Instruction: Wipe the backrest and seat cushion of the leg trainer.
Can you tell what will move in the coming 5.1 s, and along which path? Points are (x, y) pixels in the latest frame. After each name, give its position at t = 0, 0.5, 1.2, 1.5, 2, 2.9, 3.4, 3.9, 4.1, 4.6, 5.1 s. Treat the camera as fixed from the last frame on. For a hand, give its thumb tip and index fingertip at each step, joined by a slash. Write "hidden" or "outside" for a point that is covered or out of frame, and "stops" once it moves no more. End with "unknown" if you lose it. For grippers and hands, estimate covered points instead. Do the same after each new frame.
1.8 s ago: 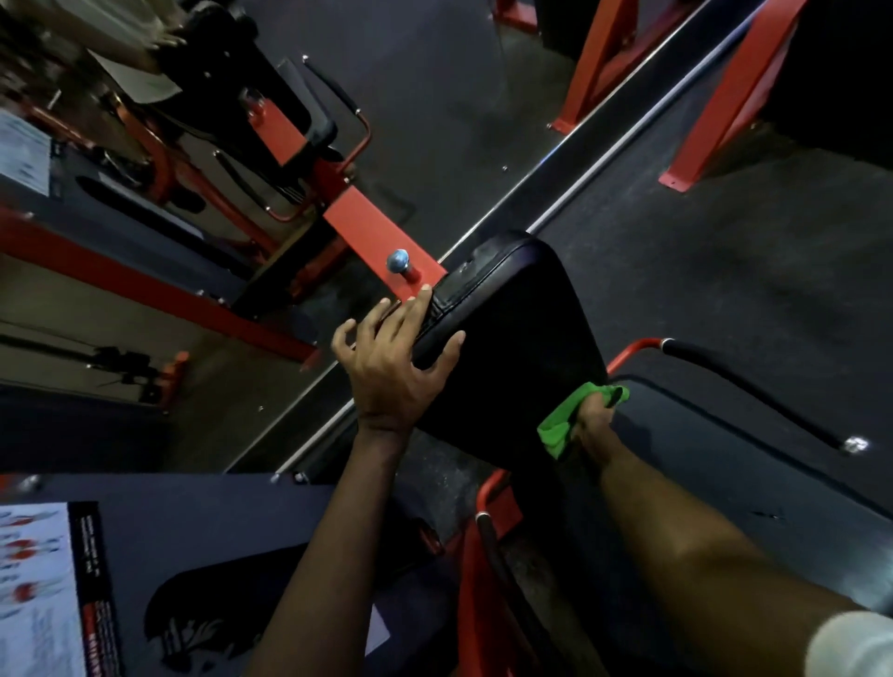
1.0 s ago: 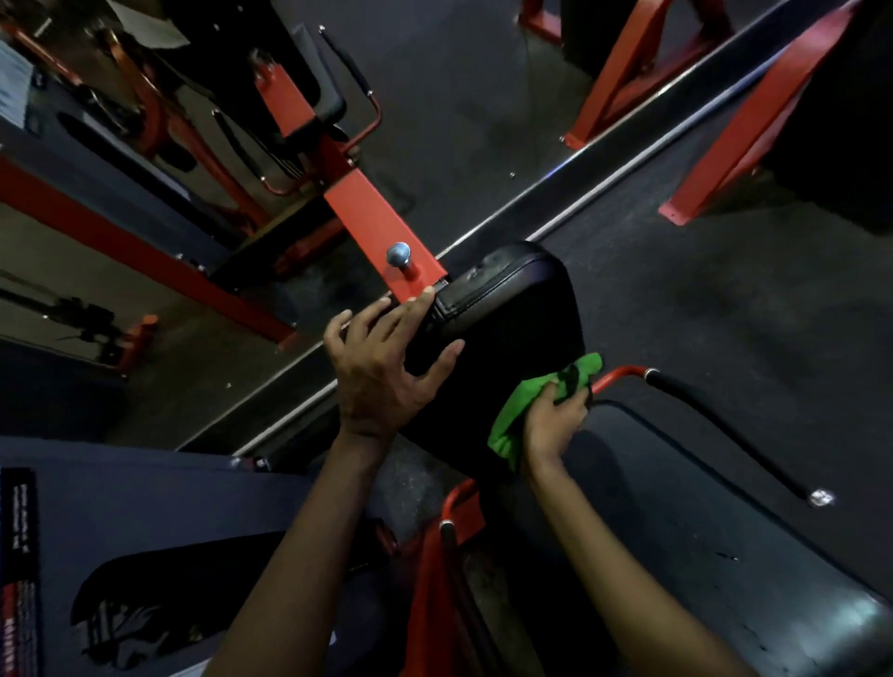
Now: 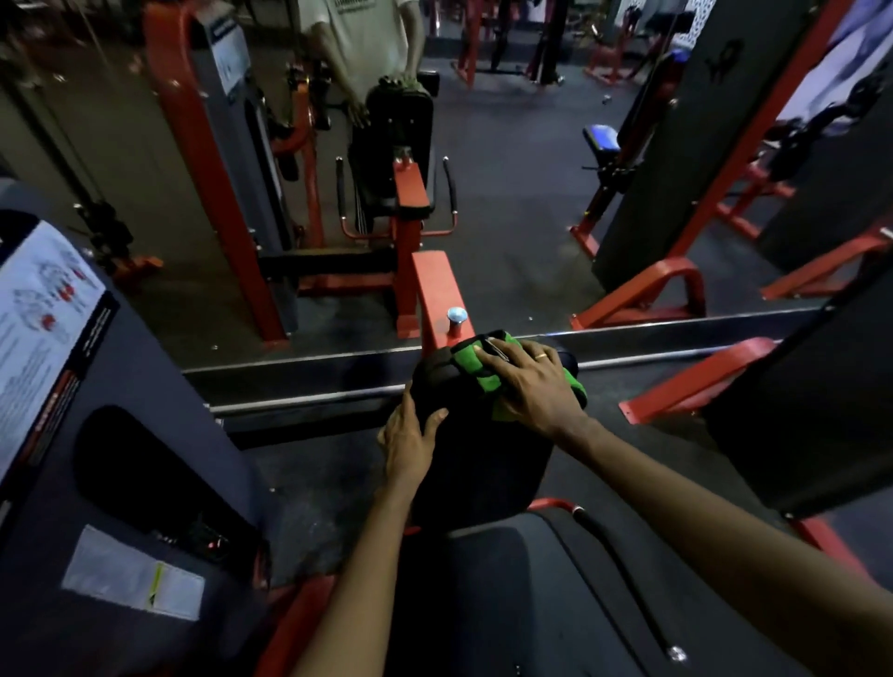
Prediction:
green cleaning cloth: (511, 370) (512, 376) (477, 376) (471, 378) (446, 392) (431, 482) (473, 492) (491, 442) (493, 432) (496, 409) (480, 409)
left hand: (443, 408)/(409, 385) (446, 427)/(403, 403) (500, 503)/(449, 463) (498, 481)/(445, 470) (535, 486)/(483, 488) (472, 595)/(431, 604) (459, 641)/(409, 643) (471, 541)/(435, 546) (487, 508)/(446, 517) (482, 484)/(439, 498) (497, 475)/(449, 497)
right hand: (503, 402)/(483, 349) (506, 397)/(482, 354) (476, 402)/(440, 378) (459, 404)/(431, 388) (425, 443)/(406, 430) (436, 524)/(432, 516) (492, 520)/(495, 510) (497, 473)/(470, 475) (507, 462)/(485, 465) (502, 438)/(471, 437) (488, 428)/(454, 433)

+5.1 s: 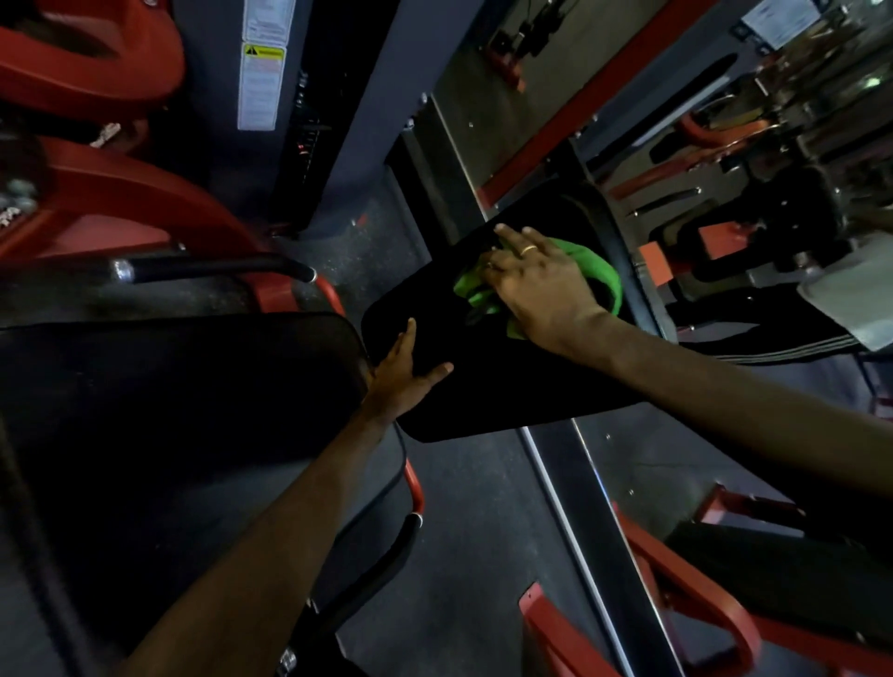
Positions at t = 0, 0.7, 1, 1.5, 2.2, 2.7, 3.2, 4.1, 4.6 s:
green cleaning cloth: (541, 282) (446, 355) (383, 384) (289, 359) (304, 366) (317, 364) (339, 379) (337, 373) (366, 436)
left hand: (450, 363)/(409, 321) (305, 391)/(276, 356) (252, 384)/(234, 342) (237, 354)/(214, 320) (239, 347)/(214, 317) (239, 347)/(223, 313) stops
right hand: (521, 300)/(499, 262) (417, 381)/(427, 380) (358, 388)/(351, 371) (278, 355)/(305, 335) (294, 354)/(315, 337) (302, 351)/(334, 338) (331, 371)/(358, 357) (327, 366)/(353, 349) (359, 427)/(386, 413)

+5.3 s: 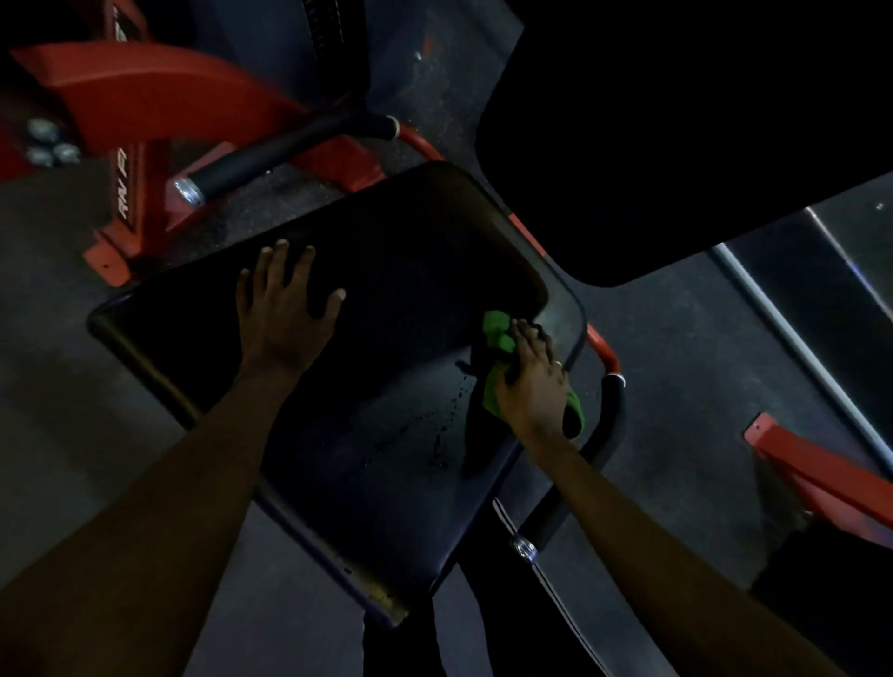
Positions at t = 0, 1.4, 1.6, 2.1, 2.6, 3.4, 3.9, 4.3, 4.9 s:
green cleaning cloth: (516, 374) (425, 247) (433, 235) (381, 245) (382, 235) (400, 228) (434, 293) (482, 364) (534, 340)
left hand: (334, 291)/(301, 249) (261, 299)/(195, 285) (256, 299)/(188, 287) (230, 306)/(128, 307) (211, 303)/(102, 338) (208, 302)/(100, 337) (204, 300)/(99, 336) (223, 327)/(123, 353) (275, 397)/(192, 421)
right hand: (507, 365)/(519, 325) (413, 254)/(419, 210) (411, 236)/(426, 197) (365, 247)/(361, 206) (362, 239)/(371, 198) (390, 230)/(383, 194) (424, 304)/(420, 255) (479, 369)/(481, 323) (521, 339)/(541, 310)

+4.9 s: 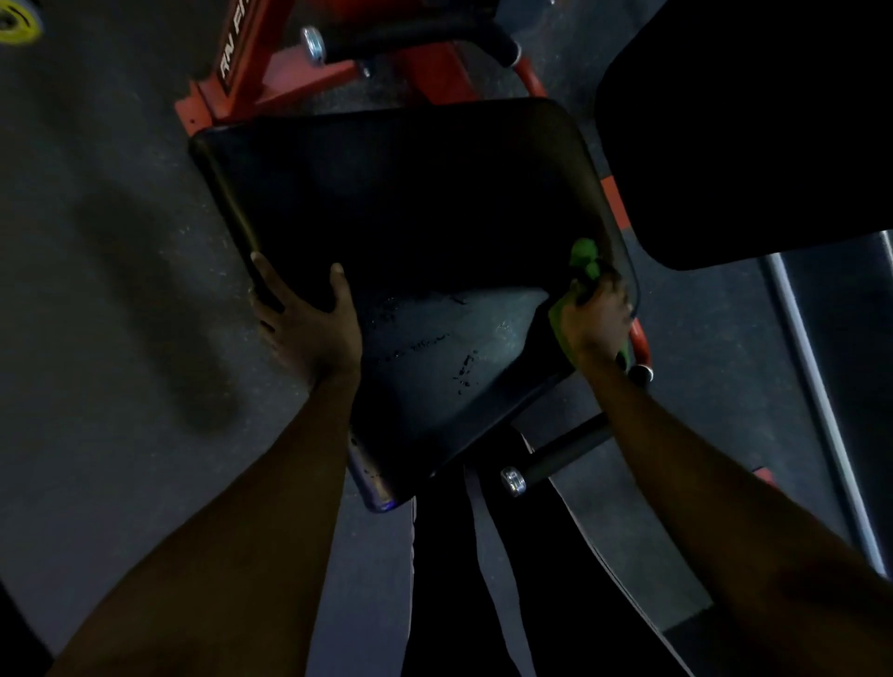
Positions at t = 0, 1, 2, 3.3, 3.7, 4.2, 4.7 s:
green cleaning cloth: (583, 304) (485, 343) (453, 371) (420, 264) (388, 237) (342, 169) (306, 142)
left hand: (337, 265)/(257, 263) (335, 265)/(253, 261) (337, 265)/(252, 259) (313, 272)/(250, 259) (322, 269)/(250, 256) stops
right hand: (572, 297)/(600, 278) (478, 346)/(478, 288) (447, 403)/(424, 343) (427, 269)/(390, 221) (396, 247)/(344, 208) (326, 183)/(290, 129) (267, 140)/(263, 108)

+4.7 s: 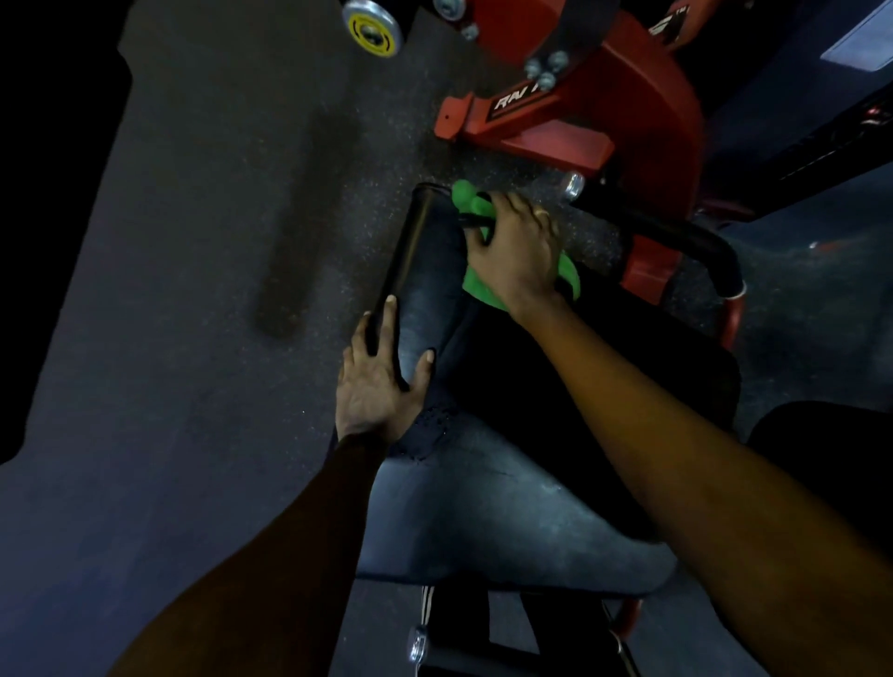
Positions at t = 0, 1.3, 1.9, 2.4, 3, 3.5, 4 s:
green cleaning cloth: (502, 248) (499, 364) (456, 468) (384, 526) (375, 564) (352, 523) (404, 529)
left hand: (429, 351)/(387, 297) (410, 350)/(382, 303) (335, 459)/(329, 423) (286, 525)/(316, 503) (289, 538)/(315, 546) (290, 545)/(319, 527) (309, 528)/(320, 501)
right hand: (475, 228)/(494, 201) (483, 380)/(474, 320) (448, 480)/(421, 423) (372, 542)/(340, 489) (370, 590)/(317, 560) (296, 541)/(306, 504) (382, 539)/(359, 492)

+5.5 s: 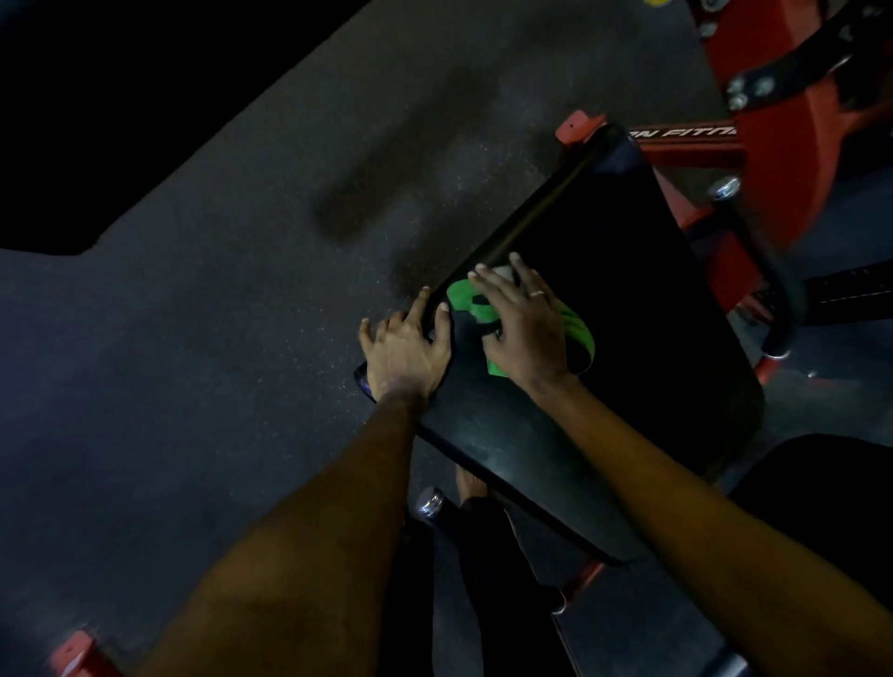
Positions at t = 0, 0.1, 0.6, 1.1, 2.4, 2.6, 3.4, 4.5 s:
green cleaning cloth: (513, 324) (518, 307) (536, 260) (607, 238) (623, 192) (594, 207) (494, 333) (140, 31)
left hand: (441, 311)/(421, 292) (438, 310)/(420, 292) (438, 309)/(420, 299) (451, 310)/(423, 298) (536, 254)/(497, 213) (537, 253)/(495, 215) (381, 343)/(393, 357) outside
right hand: (497, 327)/(482, 270) (500, 307)/(480, 257) (526, 244)/(522, 211) (596, 225)/(618, 188) (608, 176)/(624, 143) (575, 196)/(572, 168) (465, 348)/(445, 296) (111, 27)/outside

